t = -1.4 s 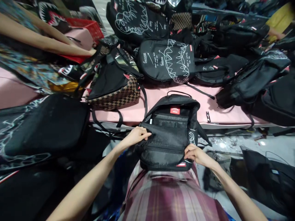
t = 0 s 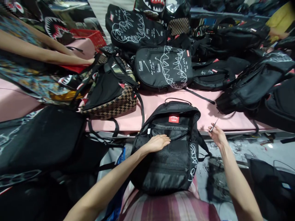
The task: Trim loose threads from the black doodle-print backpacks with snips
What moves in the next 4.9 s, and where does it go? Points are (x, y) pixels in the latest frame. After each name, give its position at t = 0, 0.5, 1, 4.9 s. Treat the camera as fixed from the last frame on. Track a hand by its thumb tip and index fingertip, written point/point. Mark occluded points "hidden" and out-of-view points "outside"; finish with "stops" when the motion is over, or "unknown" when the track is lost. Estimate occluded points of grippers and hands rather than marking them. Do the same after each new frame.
black doodle-print backpack: (167, 149) (167, 149) (166, 145) (172, 142)
small black thread snips: (213, 126) (173, 129) (210, 132) (220, 189)
left hand: (169, 142)/(171, 142) (169, 142)/(172, 143) (155, 122)/(157, 119) (163, 137)/(164, 134)
right hand: (211, 127)/(211, 125) (174, 129)/(173, 130) (200, 131)/(199, 129) (216, 192)/(217, 185)

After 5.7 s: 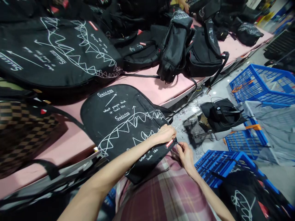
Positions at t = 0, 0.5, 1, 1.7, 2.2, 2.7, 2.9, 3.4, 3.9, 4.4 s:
black doodle-print backpack: (127, 129) (129, 127) (133, 129) (135, 130) (133, 130) stops
small black thread snips: (178, 144) (184, 139) (179, 137) (178, 138) (174, 141) (170, 144) (172, 143) (176, 136) stops
left hand: (174, 136)/(172, 139) (169, 146)/(173, 142) (166, 148)/(166, 149) (166, 149)/(166, 150) (165, 150)/(166, 150) (165, 149)/(165, 151) stops
right hand: (177, 145)/(177, 144) (184, 141)/(184, 137) (181, 138)/(178, 135) (178, 139)/(174, 138) (175, 142)/(172, 141) (173, 145)/(169, 144) (174, 142)/(171, 141) (178, 136)/(176, 137) (177, 136)/(175, 136) (175, 137)/(173, 137)

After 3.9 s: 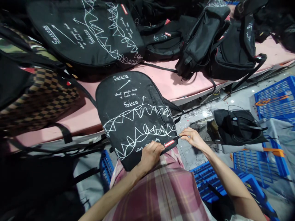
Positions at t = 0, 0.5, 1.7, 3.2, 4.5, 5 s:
black doodle-print backpack: (136, 118) (136, 119) (135, 119) (133, 122) (139, 123) (123, 136)
small black thread snips: (179, 137) (178, 137) (170, 143) (206, 150) (175, 116) (135, 119)
left hand: (162, 148)/(163, 150) (162, 148)/(163, 150) (161, 149)/(162, 151) (177, 157)/(180, 153) (94, 121)/(105, 117) (117, 141)/(105, 126)
right hand: (180, 138)/(178, 137) (179, 138)/(177, 137) (169, 142)/(168, 142) (208, 141)/(206, 145) (169, 119)/(171, 119) (145, 121)/(138, 118)

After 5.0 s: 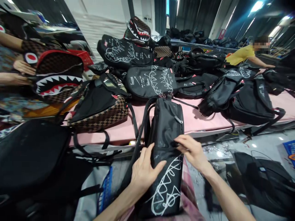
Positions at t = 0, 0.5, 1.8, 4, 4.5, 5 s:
black doodle-print backpack: (165, 157) (158, 160) (155, 145) hidden (170, 120) (166, 124)
small black thread snips: (176, 144) (169, 166) hidden hidden hidden hidden
left hand: (159, 159)/(153, 145) (164, 148)/(171, 129) (143, 175)/(150, 177) unknown
right hand: (183, 148)/(178, 145) (167, 164)/(162, 166) (164, 176)/(158, 177) unknown

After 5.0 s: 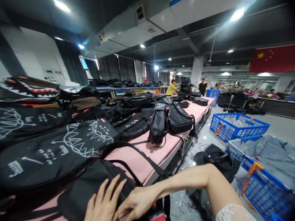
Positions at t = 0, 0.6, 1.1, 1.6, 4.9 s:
black doodle-print backpack: (104, 193) (115, 204) (114, 202) (124, 218) (113, 171)
small black thread snips: hidden hidden hidden (143, 205) (153, 134)
right hand: outside outside outside/(131, 220) outside/(135, 215) (145, 134)/(142, 134)

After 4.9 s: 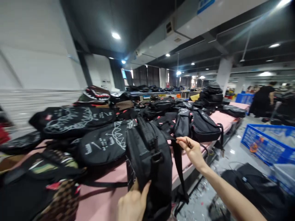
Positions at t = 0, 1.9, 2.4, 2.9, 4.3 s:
black doodle-print backpack: (150, 172) (155, 150) (147, 163) (136, 181) (132, 192)
small black thread snips: (185, 143) (155, 139) (147, 138) (137, 137) (135, 133)
right hand: (178, 142)/(174, 141) (148, 146)/(151, 142) unknown

